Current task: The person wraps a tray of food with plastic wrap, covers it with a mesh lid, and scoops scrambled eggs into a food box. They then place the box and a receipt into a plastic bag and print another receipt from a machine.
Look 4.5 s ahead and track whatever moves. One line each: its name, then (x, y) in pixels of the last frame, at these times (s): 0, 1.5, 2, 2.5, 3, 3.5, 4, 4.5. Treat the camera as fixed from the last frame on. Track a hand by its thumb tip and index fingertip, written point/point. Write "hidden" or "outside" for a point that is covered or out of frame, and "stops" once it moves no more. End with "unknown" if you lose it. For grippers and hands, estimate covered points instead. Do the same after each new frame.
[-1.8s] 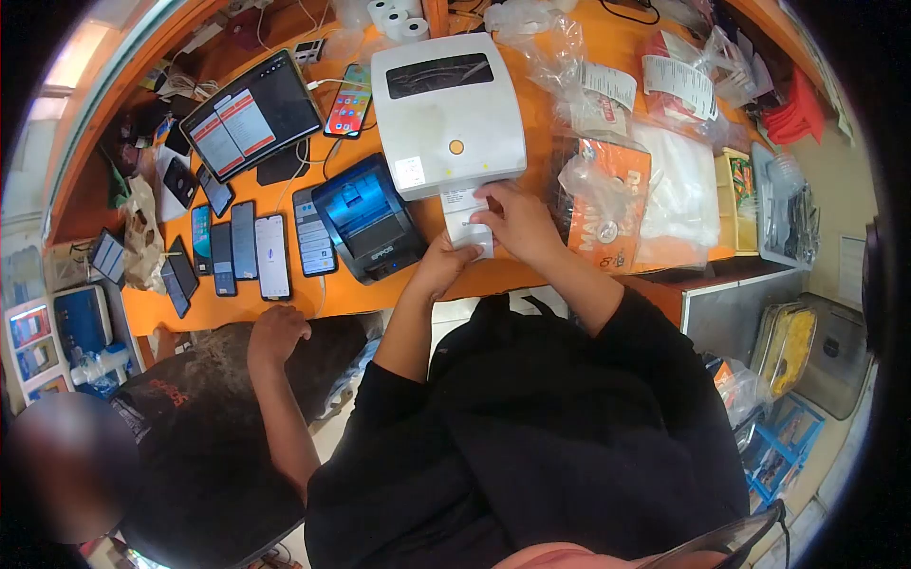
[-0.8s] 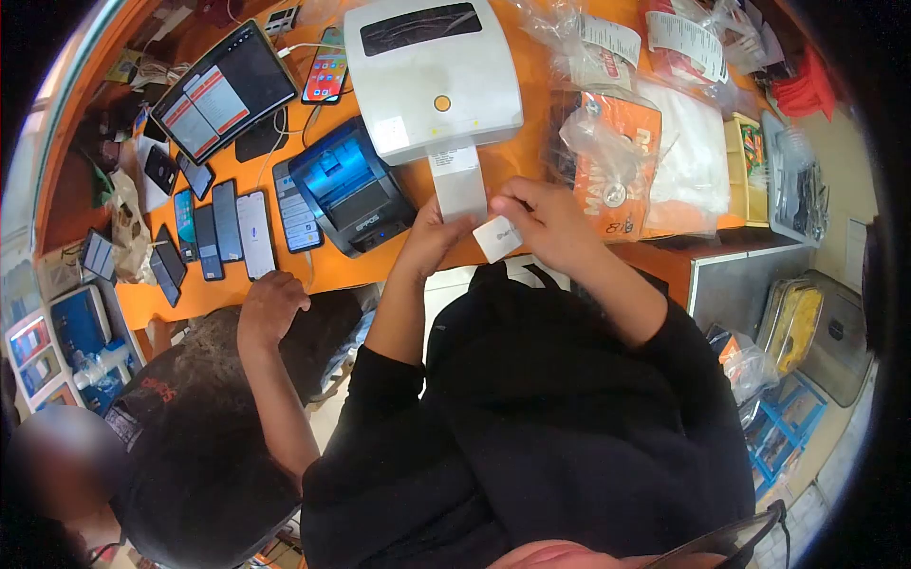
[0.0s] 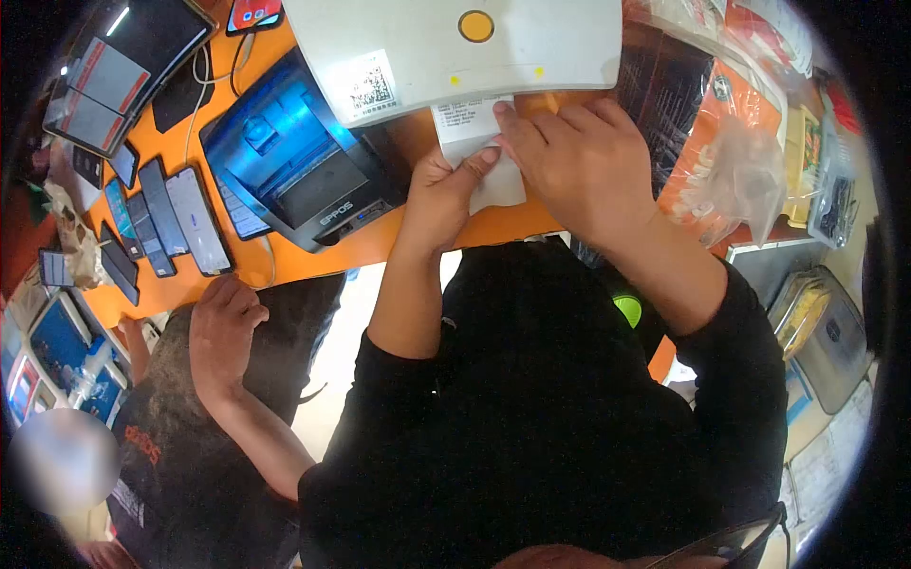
small white name label: hidden (719, 360) (720, 438) (710, 426) (736, 392) (738, 396) (735, 396) (738, 386)
left hand: (491, 153)/(499, 135) (566, 280)/(570, 271) (712, 420)/(716, 417) (733, 363)/(744, 357) (737, 361)/(749, 352) (735, 362)/(761, 348) (736, 357)/(765, 345) (740, 355)/(767, 348)
right hand: (525, 148)/(504, 107) (744, 331)/(731, 270) (708, 424)/(708, 418) (703, 421)/(702, 418) (730, 382)/(730, 379) (730, 387)/(737, 384) (728, 386)/(735, 384) (730, 369)/(737, 374)

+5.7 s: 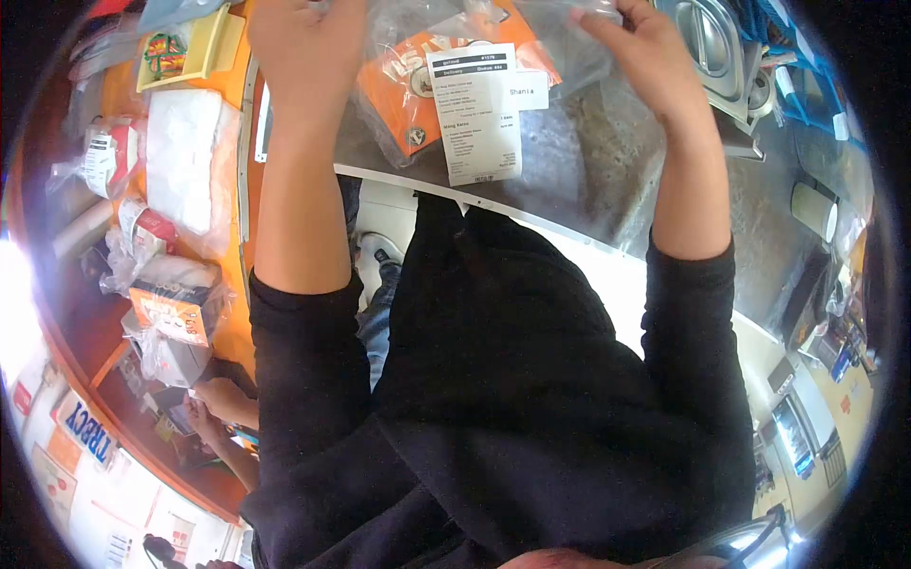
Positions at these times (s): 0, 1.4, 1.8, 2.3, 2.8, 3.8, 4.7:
clear plastic bag with orange food box: (453, 78) (449, 64) (371, 122) (422, 95) (556, 79) (367, 105) (328, 118)
printed order receipt: (477, 115) (486, 110) (471, 111) (456, 112) outside (411, 151) (368, 150)
left hand: outside (387, 0)/outside (483, 63)/outside outside/(389, 4) outside (328, 136)/(333, 115) (290, 128)/(286, 95)

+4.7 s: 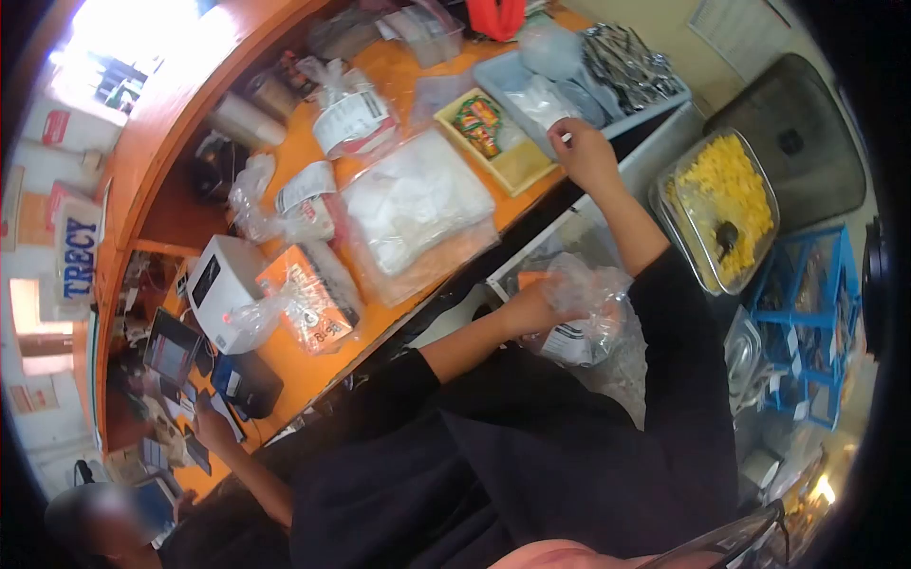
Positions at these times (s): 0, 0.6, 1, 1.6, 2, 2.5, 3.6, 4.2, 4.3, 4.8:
clear plastic bag with orange food box: (572, 313) (589, 312) (588, 308) (584, 314) (575, 309) (576, 305) (559, 300) (561, 288) stops
printed order receipt: (569, 343) (566, 351) (552, 350) (574, 352) (580, 354) (588, 356) (582, 350) (565, 343) (567, 365) (580, 353)
small white plastic tie: (567, 138) (539, 133) (521, 130) (564, 251) (581, 325) hidden hidden hidden hidden hidden
left hand: (581, 318)/(575, 287) (548, 338)/(565, 320) (560, 322)/(571, 315) (578, 324)/(575, 309) (564, 348)/(579, 340) (574, 319)/(575, 313) (567, 322)/(578, 306) (562, 383)/(556, 367) (574, 386)/(567, 374) (576, 390)/(563, 385)
right hand: (556, 136)/(555, 134) (510, 146)/(505, 142) (525, 126)/(520, 120) (598, 323)/(598, 313) (587, 322)/(587, 313) (594, 321)/(593, 315) (604, 311)/(602, 305) (582, 374)/(582, 367) (588, 378)/(582, 378) (581, 386)/(598, 363)

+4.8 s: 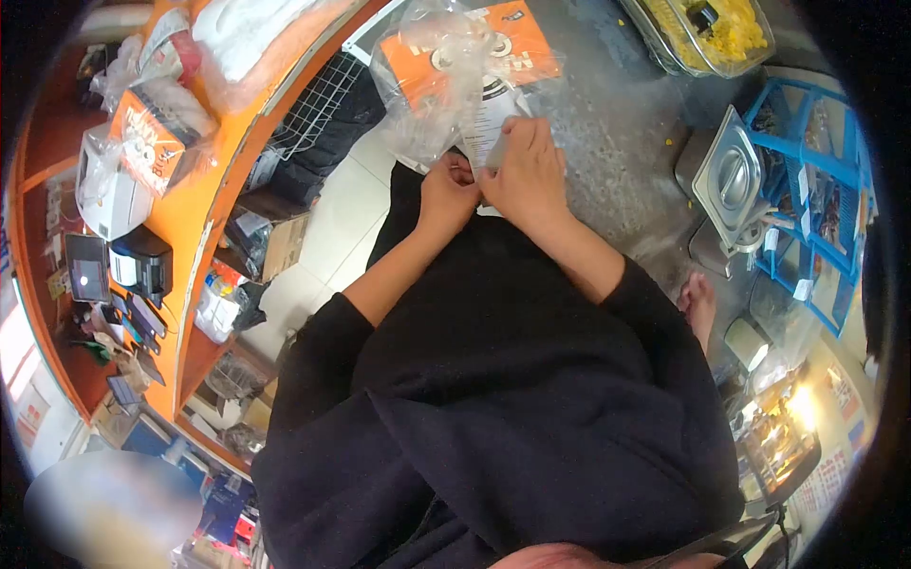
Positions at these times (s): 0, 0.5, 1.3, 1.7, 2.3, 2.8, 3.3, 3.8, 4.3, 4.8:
clear plastic bag with orange food box: (463, 57) (463, 57) (439, 50) (362, 13) hidden hidden hidden hidden hidden hidden
printed order receipt: (494, 128) (487, 155) (494, 132) (453, 62) hidden hidden hidden hidden hidden hidden
left hand: (490, 177)/(470, 171) (489, 167)/(461, 162) (487, 183)/(475, 172) (408, 213)/(408, 198) (181, 91)/(190, 84) (186, 69)/(199, 54) (193, 101)/(199, 99) (295, 174)/(288, 158) (364, 255)/(389, 149) unknown
right hand: (492, 166)/(511, 127) (486, 114)/(519, 90) (467, 38)/(475, 24) unknown

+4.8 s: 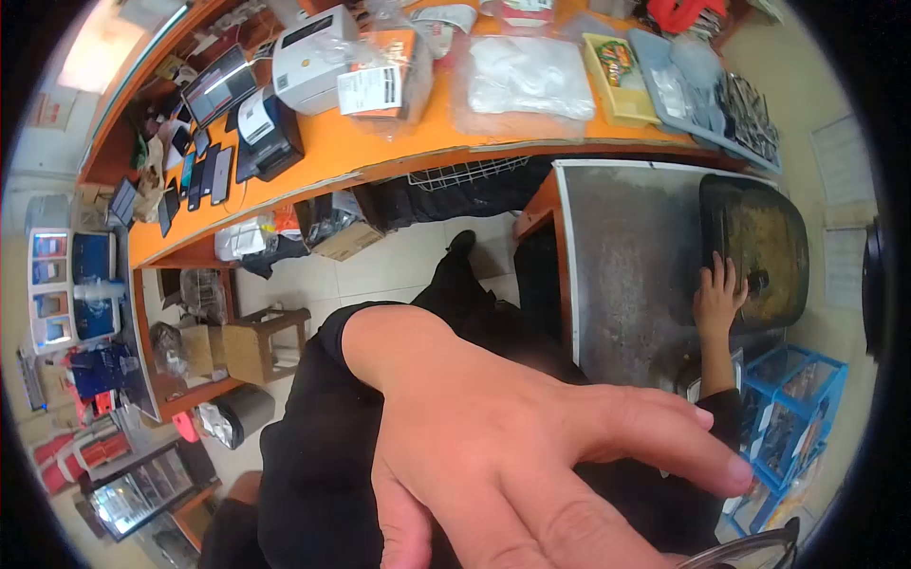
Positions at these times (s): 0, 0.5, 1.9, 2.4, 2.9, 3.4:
long printed order receipt: (256, 117) (256, 117) (206, 82) (214, 81) (229, 63) (254, 58)
left hand: (446, 557)/outside (272, 120)/(260, 91) (191, 94)/(190, 81) (191, 102)/(193, 82) (214, 113)/(217, 91) (237, 127)/(244, 119)
right hand: (707, 290)/(707, 274) (577, 147)/(564, 128) (230, 101)/(227, 99) (193, 73)/(199, 61) (203, 42)/(210, 28) (228, 24)/(243, 4)

